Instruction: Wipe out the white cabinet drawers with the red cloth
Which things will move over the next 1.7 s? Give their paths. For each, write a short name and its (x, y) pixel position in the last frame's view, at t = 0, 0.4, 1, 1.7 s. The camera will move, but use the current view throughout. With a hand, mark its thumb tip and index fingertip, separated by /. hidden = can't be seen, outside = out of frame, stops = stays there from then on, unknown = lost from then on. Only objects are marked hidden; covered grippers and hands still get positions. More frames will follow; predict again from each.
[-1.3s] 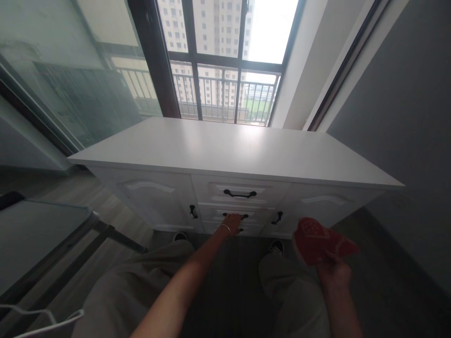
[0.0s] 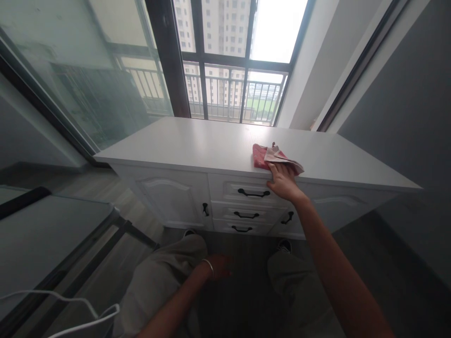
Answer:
left hand: (231, 275)/(231, 260) (233, 281)/(234, 265) (233, 282)/(235, 264) (240, 285)/(240, 267)
right hand: (270, 182)/(267, 164) (264, 167)/(265, 159) (286, 161)/(282, 157) (285, 161)/(283, 158)

